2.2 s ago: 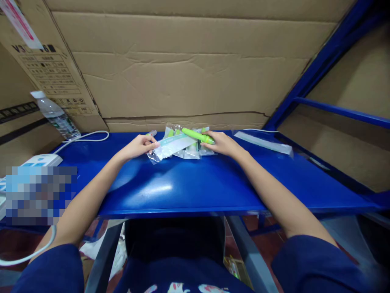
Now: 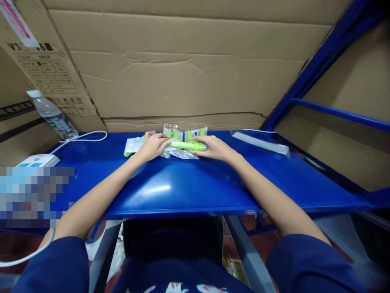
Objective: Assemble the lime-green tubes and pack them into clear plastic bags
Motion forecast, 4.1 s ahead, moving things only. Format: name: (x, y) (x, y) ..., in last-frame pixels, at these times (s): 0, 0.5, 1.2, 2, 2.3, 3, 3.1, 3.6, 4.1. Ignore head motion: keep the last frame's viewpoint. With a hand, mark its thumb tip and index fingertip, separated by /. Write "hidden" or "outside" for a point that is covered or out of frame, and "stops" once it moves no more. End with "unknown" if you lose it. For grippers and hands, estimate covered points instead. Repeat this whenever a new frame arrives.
lime-green tube: (188, 146) (187, 144) (177, 147) (168, 143) (168, 141) (163, 146) (162, 146) (157, 147) (152, 147)
clear plastic bag: (148, 146) (153, 145) (152, 145) (166, 145) (165, 143) (164, 147) (164, 147) (161, 149) (161, 150)
left hand: (170, 141)/(171, 141) (166, 149)/(177, 136) (177, 150)/(175, 145) (168, 153)/(168, 137) (165, 146)/(165, 140) (165, 147)/(168, 144) (167, 149)/(168, 144) (172, 154)/(174, 144) (178, 156)/(179, 148)
right hand: (193, 152)/(189, 141) (191, 147)/(190, 143) (184, 150)/(187, 146) (191, 144)/(193, 142) (193, 141)/(191, 140) (189, 150)/(182, 143) (188, 150)/(182, 144) (185, 153)/(185, 144) (181, 157)/(181, 147)

